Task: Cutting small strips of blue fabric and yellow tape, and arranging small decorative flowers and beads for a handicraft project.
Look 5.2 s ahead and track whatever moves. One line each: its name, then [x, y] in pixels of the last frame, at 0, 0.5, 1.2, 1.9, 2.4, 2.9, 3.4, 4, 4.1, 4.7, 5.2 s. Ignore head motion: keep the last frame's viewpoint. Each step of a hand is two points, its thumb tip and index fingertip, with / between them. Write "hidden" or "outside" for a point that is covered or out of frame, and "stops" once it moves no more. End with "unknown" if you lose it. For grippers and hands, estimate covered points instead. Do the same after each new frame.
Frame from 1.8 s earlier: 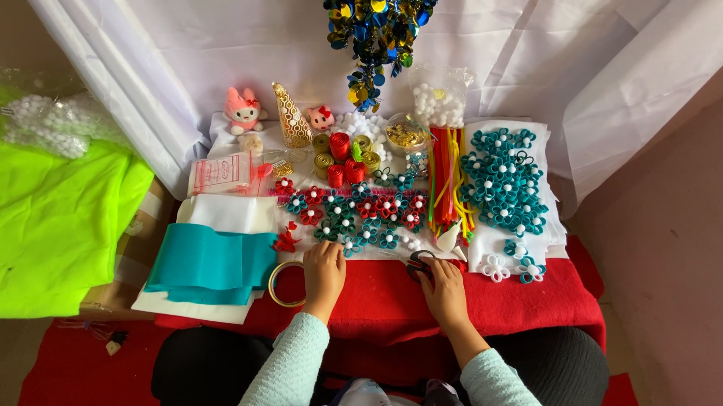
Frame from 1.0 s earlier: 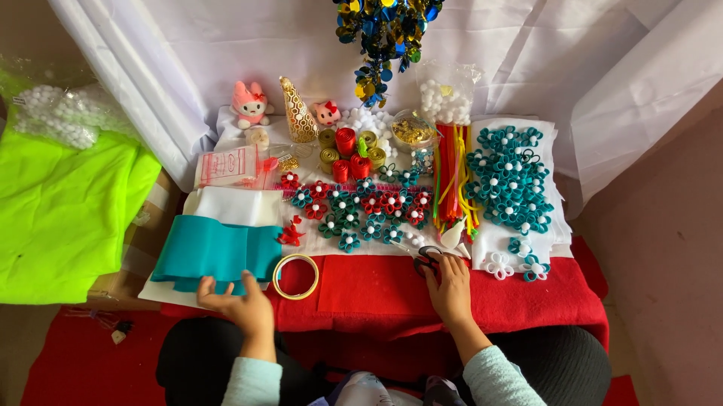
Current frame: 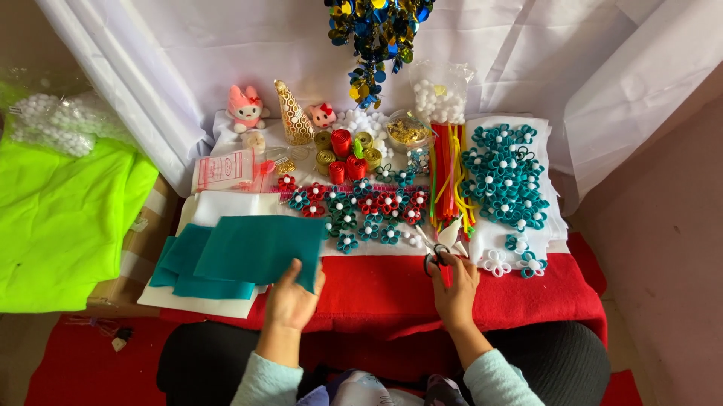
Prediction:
black-handled scissors: [434, 253] [439, 291] [438, 290] [394, 341] [391, 339] stops
teal fabric sheet: [262, 250] [317, 260] [332, 275] [325, 266] stops
left hand: [294, 258]/[297, 251] [370, 281]/[365, 273] [377, 323]/[375, 297] [367, 298]/[359, 286] [372, 299]/[363, 293] stops
right hand: [429, 265]/[440, 255] [426, 303]/[409, 281] [407, 308]/[411, 294] [370, 364]/[372, 340] [365, 357]/[373, 348] [366, 356]/[375, 349] [368, 354]/[376, 352] [366, 349]/[378, 353] stops

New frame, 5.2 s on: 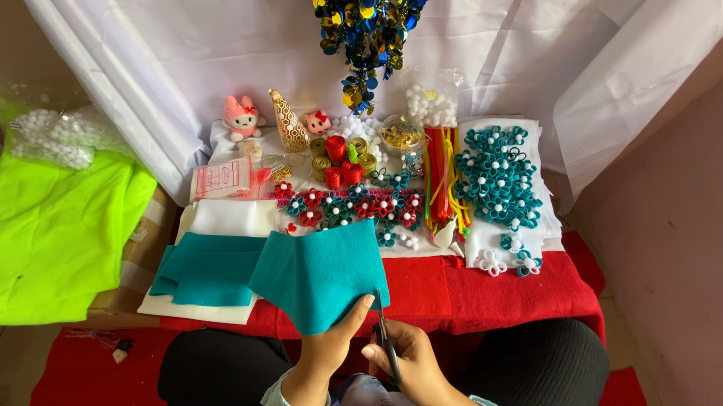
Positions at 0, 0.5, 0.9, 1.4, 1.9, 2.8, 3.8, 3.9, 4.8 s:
black-handled scissors: [385, 336] [387, 329] [385, 328] [386, 330] [387, 321] [387, 317] [388, 309] stops
left hand: [366, 301]/[357, 297] [370, 306]/[363, 300] [369, 305]/[362, 299] [368, 307]/[360, 302] [370, 309]/[367, 310] stops
right hand: [364, 349]/[373, 354] [366, 343]/[374, 347] [363, 344]/[373, 349] [366, 342]/[372, 348] [365, 333]/[368, 337] [365, 331]/[366, 334] [368, 321]/[369, 329] stops

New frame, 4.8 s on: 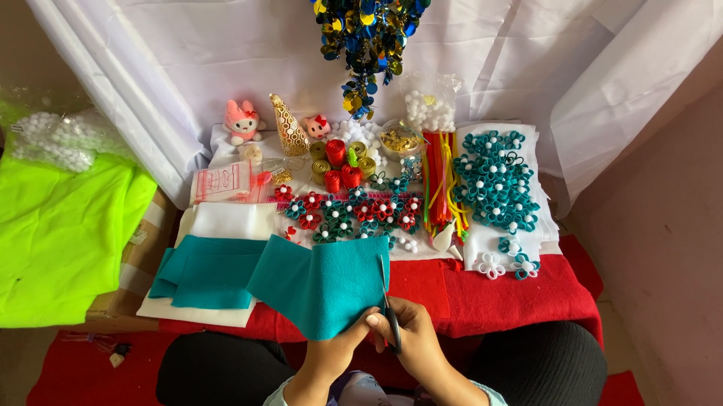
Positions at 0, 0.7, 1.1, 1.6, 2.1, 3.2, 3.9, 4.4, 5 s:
black-handled scissors: [389, 308] [388, 303] [389, 301] [391, 297] [388, 290] [391, 287] [359, 292] [356, 291] [398, 283]
teal fabric sheet: [320, 283] [320, 286] [320, 286] [320, 287] [318, 282] [277, 269] [237, 258] stops
narrow teal fabric strip: hidden hidden hidden hidden hidden [370, 260] [370, 260] [373, 255] [370, 285]
left hand: [372, 312]/[370, 310] [372, 316]/[370, 315] [374, 315]/[373, 317] [376, 316]/[376, 314] [373, 311]/[371, 304] [318, 283]/[303, 274] [274, 287]/[281, 286] [297, 296]/[304, 292] [347, 298]/[352, 278]
right hand: [370, 318]/[369, 326] [370, 315]/[371, 327] [372, 311]/[373, 327] [372, 308]/[376, 322] [372, 297]/[379, 313] [379, 285]/[378, 298] [369, 297]/[368, 280] [368, 296]/[364, 277] [382, 286]/[386, 280]

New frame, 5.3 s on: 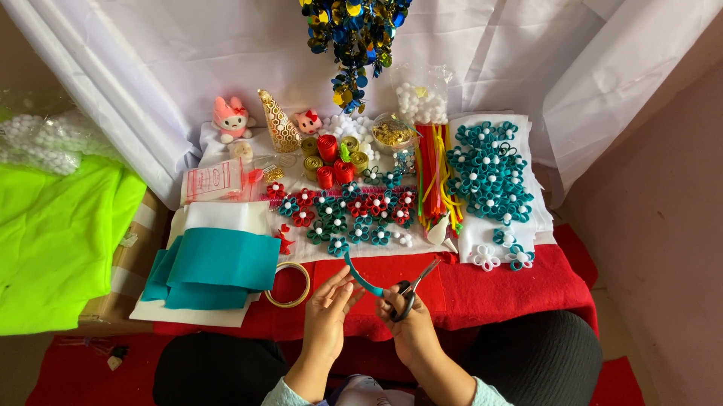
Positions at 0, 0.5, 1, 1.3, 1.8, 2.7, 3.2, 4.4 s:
black-handled scissors: [409, 292] [412, 304] [401, 314] [407, 306] [403, 304] [418, 301] [406, 322] [400, 332]
narrow teal fabric strip: [360, 279] [354, 294] [372, 298] [379, 304] [380, 308] [380, 301] [361, 287] [375, 301]
left hand: [348, 288]/[350, 270] [354, 295]/[351, 274] [374, 317]/[375, 288] [374, 313]/[376, 296] [374, 310]/[374, 284] [369, 307]/[369, 294] [349, 299]/[347, 289] [358, 307]/[359, 300]
right hand: [390, 295]/[392, 292] [386, 313]/[391, 303] [382, 325]/[388, 317] [385, 315]/[391, 308] [385, 316]/[391, 309] [392, 312]/[395, 294] [396, 341]/[390, 333] [409, 345]/[388, 367]

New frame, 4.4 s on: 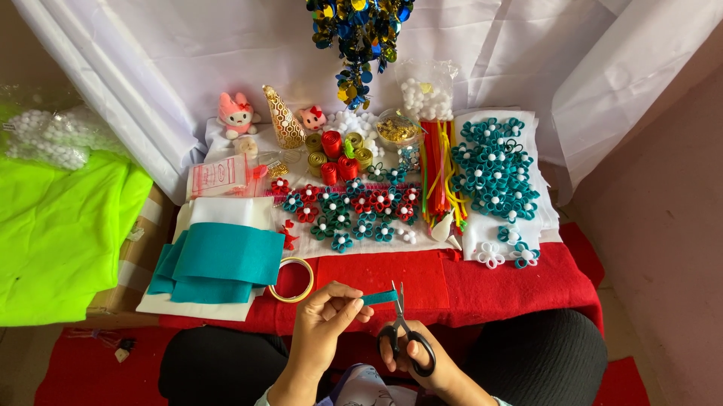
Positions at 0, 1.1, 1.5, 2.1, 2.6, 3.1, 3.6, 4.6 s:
black-handled scissors: [403, 329] [400, 327] [412, 316] [431, 306] [429, 302] [428, 302] [429, 301] [432, 314]
yellow tape roll: [290, 280] [290, 280] [290, 280] [290, 280] [295, 274] [309, 277] [370, 300] [386, 330]
narrow teal fabric strip: [378, 298] [378, 296] [376, 287] [381, 268] stops
left hand: [362, 304]/[362, 297] [361, 303]/[362, 296] [359, 294]/[360, 285] [377, 267]/[367, 246] [314, 284]/[289, 254] [323, 294]/[298, 252] [375, 339]/[349, 266] [389, 364]/[387, 290]
right hand: [412, 343]/[391, 364] [400, 338]/[393, 360] [410, 323]/[403, 345] [429, 306]/[420, 334] [430, 301]/[411, 323] [422, 300]/[405, 318] [397, 322]/[397, 293] [409, 325]/[412, 306]

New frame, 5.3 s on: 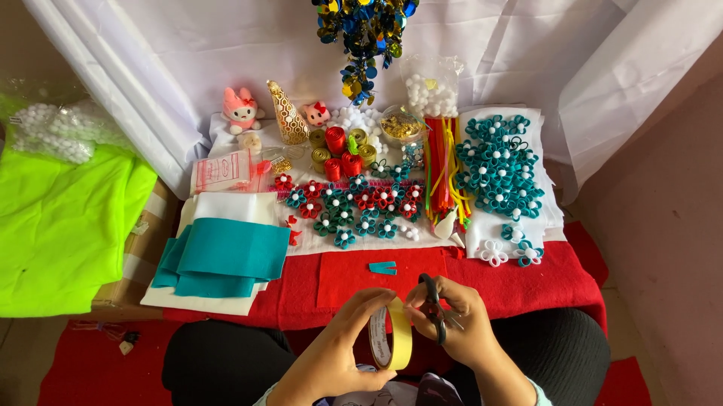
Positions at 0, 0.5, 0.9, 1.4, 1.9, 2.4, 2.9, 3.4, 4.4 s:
black-handled scissors: [437, 309] [446, 310] [453, 296] [450, 294] [450, 295] [450, 295] [462, 348] [456, 354] [451, 353]
yellow tape roll: [390, 334] [396, 340] [393, 347] [391, 358] [391, 362] [386, 365] [367, 375] [370, 382] [372, 380]
left hand: [390, 373]/[393, 297] [393, 376]/[400, 303] [388, 380]/[391, 295] [392, 382]/[408, 337] [395, 391]/[406, 319] [391, 401]/[399, 304] outside/[393, 317] outside/[390, 305] outside/[389, 303]
right hand: [410, 317]/[417, 308] [415, 316]/[427, 309] [417, 301]/[428, 292] [413, 300]/[424, 291] [414, 303]/[425, 293] [413, 313]/[424, 286] [453, 385]/[433, 338] [449, 398]/[460, 374] [447, 393]/[454, 371]

